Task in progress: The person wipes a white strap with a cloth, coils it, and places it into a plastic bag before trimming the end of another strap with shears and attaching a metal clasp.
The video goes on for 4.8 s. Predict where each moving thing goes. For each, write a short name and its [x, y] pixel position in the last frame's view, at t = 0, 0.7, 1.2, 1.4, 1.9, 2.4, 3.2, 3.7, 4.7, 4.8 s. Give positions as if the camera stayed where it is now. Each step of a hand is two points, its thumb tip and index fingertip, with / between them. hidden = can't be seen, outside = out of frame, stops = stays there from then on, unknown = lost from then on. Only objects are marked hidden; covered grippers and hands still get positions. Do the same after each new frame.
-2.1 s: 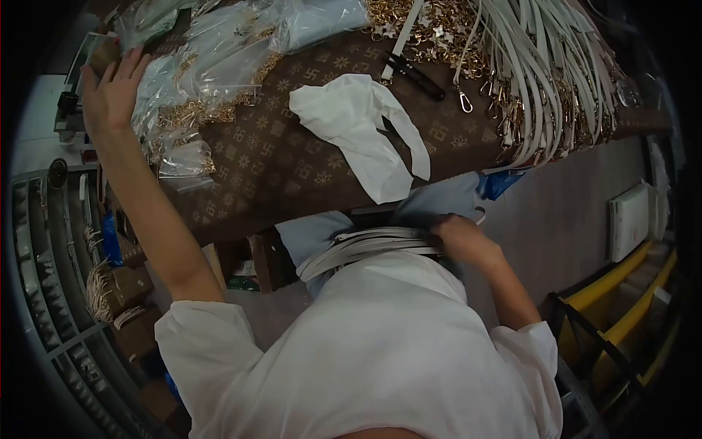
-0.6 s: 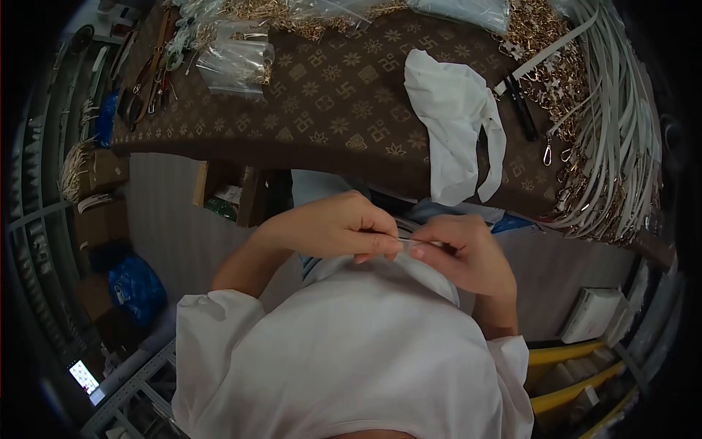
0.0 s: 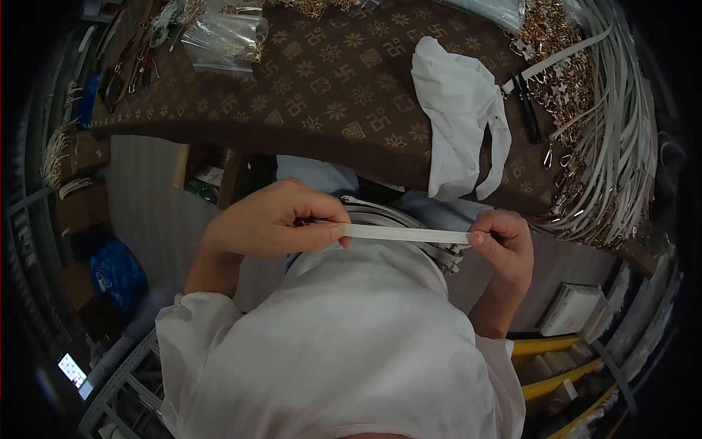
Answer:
white strap with gold clasp: [404, 234] [403, 137] [418, 158] [418, 171] [432, 182] [432, 191] [446, 228] [448, 229] [599, 265] [594, 283]
black thread shears: [526, 108] [526, 108] [528, 104] [524, 109] [558, 144] [546, 151] [526, 138] stops
left hand: [340, 236]/[343, 244] [393, 189]/[400, 167] [386, 180]/[411, 175] [386, 199]/[418, 185] [401, 212]/[427, 199] [403, 224]/[430, 208] [424, 239]/[444, 233] [429, 249]/[452, 237] [604, 250]/[595, 255] [578, 285]/[569, 284]
right hand: [471, 238]/[472, 242] [406, 189]/[397, 181] [536, 110]/[542, 103] [524, 114]/[531, 102] [561, 143]/[552, 140] [532, 155]/[534, 140] [464, 211]/[464, 208] [468, 207]/[467, 209] [575, 305]/[568, 290] [587, 303]/[586, 282]

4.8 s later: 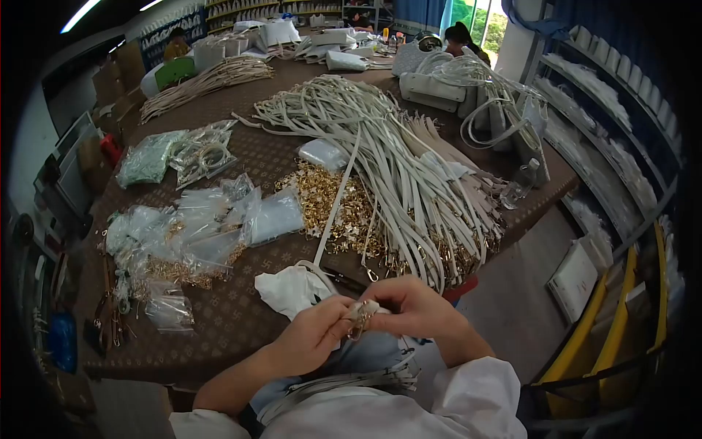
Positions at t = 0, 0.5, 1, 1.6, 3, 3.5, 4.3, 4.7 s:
white strap with gold clasp: [364, 313] [380, 222] [391, 315] hidden hidden hidden hidden hidden
white strap with gold buckle and clasp: [343, 184] [343, 184] [343, 184] [343, 184] [341, 218] [342, 192] [422, 144] [352, 206]
white cloth: [292, 292] [292, 292] [298, 302] [295, 301] [288, 296] [268, 293] [279, 291] [271, 291]
left hand: [349, 324]/[351, 328] [285, 272]/[286, 240] [300, 322]/[308, 303] [300, 319]/[307, 301] [289, 303]/[294, 289] [261, 290]/[262, 269] [280, 290]/[277, 276] [337, 263]/[345, 246]
right hand: [364, 324]/[359, 318] [369, 236]/[359, 228] [329, 319]/[339, 319] outside [325, 210]/[320, 210] [329, 202]/[329, 195] [419, 156]/[423, 156] [327, 197]/[321, 198]

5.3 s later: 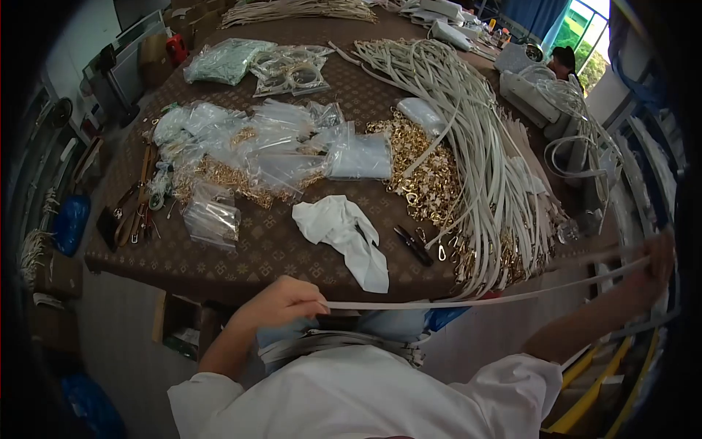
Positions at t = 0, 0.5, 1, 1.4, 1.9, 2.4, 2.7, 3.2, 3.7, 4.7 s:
white strap with gold buckle and clasp: [472, 303] [384, 312] [328, 303] [302, 307] [320, 293] [327, 294] [325, 291] [327, 293] [326, 293] [324, 284]
left hand: [322, 310]/[326, 311] [260, 294]/[260, 291] [304, 306]/[300, 307] [281, 314]/[291, 315] [298, 296]/[300, 291] [297, 295]/[299, 295] [299, 285]/[302, 279] [302, 286]/[305, 282] [303, 284]/[305, 282] [289, 248]/[292, 226]
right hand: [676, 249]/[675, 232] [555, 315]/[554, 314] [380, 297]/[375, 285] [337, 311]/[334, 317] [357, 300]/[351, 292] [365, 302]/[366, 295] [355, 316]/[349, 317] [356, 317]/[351, 323] [351, 322]/[343, 328] [348, 329]/[341, 323]

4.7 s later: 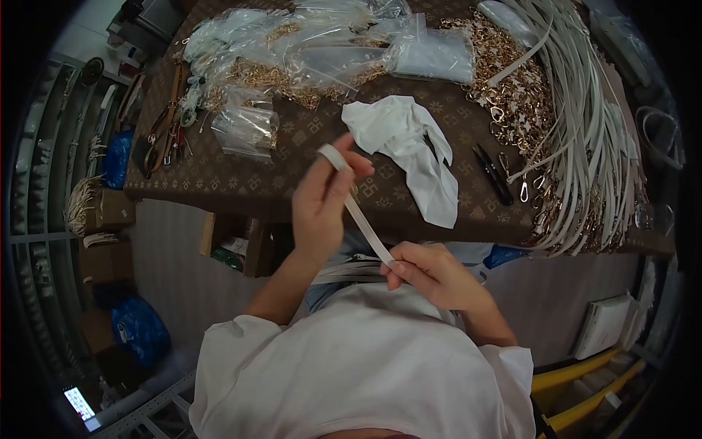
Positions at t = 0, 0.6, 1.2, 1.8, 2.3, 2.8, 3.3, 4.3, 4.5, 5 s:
white strap with gold buckle and clasp: [364, 225] [402, 231] [411, 260] [389, 240] [356, 248] [336, 209] [355, 242] [380, 263] [379, 257] [371, 256]
left hand: [326, 163]/[333, 132] [365, 229]/[382, 264] [404, 259]/[397, 282] [414, 224]/[409, 185] [280, 193]/[315, 222] [343, 209]/[330, 145] [370, 279]/[357, 244] [387, 291]/[387, 277] [390, 276]/[389, 264] [381, 274]/[383, 269]
right hand: [395, 275]/[387, 266] [435, 262]/[428, 243] [435, 251]/[442, 243] [405, 303]/[406, 302] [435, 300]/[424, 295] [399, 277]/[389, 276] [432, 295]/[411, 276] [397, 275]/[398, 272] [402, 269]/[406, 269] [480, 181]/[487, 168]

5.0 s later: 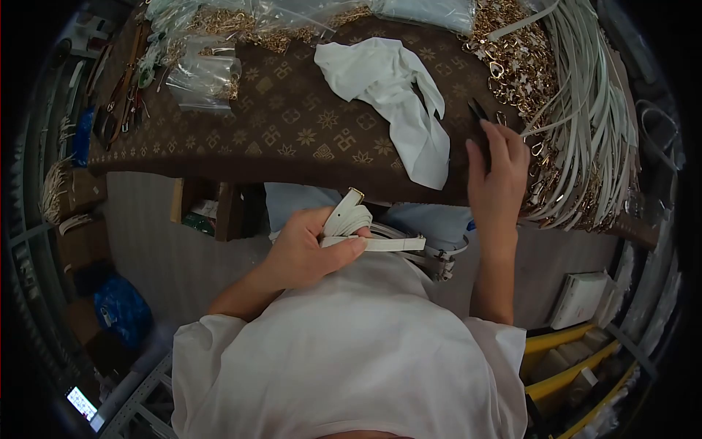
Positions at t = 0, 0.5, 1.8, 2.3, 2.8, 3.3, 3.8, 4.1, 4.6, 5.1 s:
white strap with gold buckle and clasp: [349, 223] [340, 221] [347, 218] [341, 216] [361, 240] [347, 231] [346, 222] [335, 219] [352, 210] [350, 218]
black thread shears: [479, 114] [498, 166] [407, 247] [488, 99] stops
clear plastic zip bag: hidden hidden hidden hidden hidden hidden hidden [179, 81] [194, 82] [190, 67]
small zip bag of gold hardware: [205, 79] [205, 79] [205, 79] [205, 79] [205, 79] [205, 79] [205, 79] [205, 79] [221, 95] [213, 106]
left hand: [360, 244]/[363, 238] [351, 245]/[358, 237] [356, 244]/[365, 234] [354, 240]/[360, 230] [355, 253]/[354, 270] [347, 219]/[355, 231] [326, 228]/[333, 207] [312, 227]/[321, 202] [218, 152]/[213, 117] [187, 90]/[191, 79]
right hand: [479, 140]/[488, 126] [493, 171]/[489, 166] [404, 258]/[402, 229] [395, 234]/[398, 197] [385, 230]/[381, 217] [361, 223]/[371, 223] [361, 233]/[363, 226] [348, 225]/[361, 222] [364, 212]/[375, 216] [365, 220]/[380, 221]

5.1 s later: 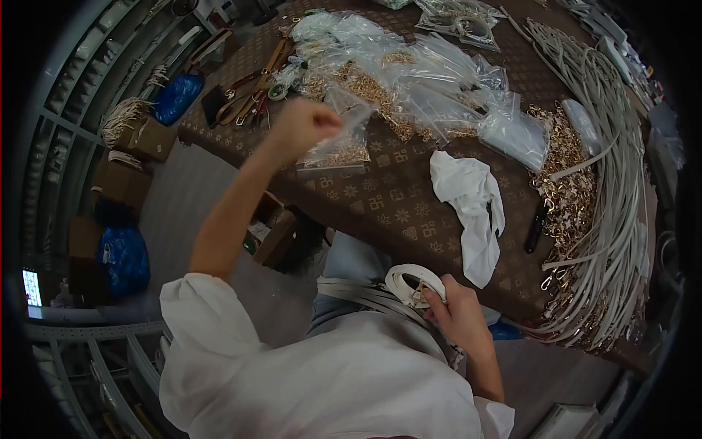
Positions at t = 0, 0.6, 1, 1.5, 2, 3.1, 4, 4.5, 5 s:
white strap with gold buckle and clasp: [416, 286] [407, 268] [396, 268] [411, 267] [438, 245] [427, 239] [431, 224] [422, 214] [422, 218]
clear plastic zip bag: [346, 119] [439, 208] [442, 208] [445, 219] [455, 232] [440, 232] [440, 229] [432, 226] [423, 232]
left hand: [333, 134]/[338, 127] [411, 232]/[415, 223] [414, 229]/[413, 227] [416, 220]/[419, 215] [423, 258]/[423, 253] [421, 225]/[432, 221] [423, 221]/[435, 221] [423, 228]/[440, 232] [393, 214]/[434, 227]
right hand: [427, 291]/[435, 296] [420, 280]/[434, 273] [413, 283]/[424, 276] [427, 273]/[432, 275] [447, 252]/[435, 258] [450, 280]/[461, 260] [445, 269]/[460, 249] [444, 249]/[450, 238] [461, 240]/[464, 226]

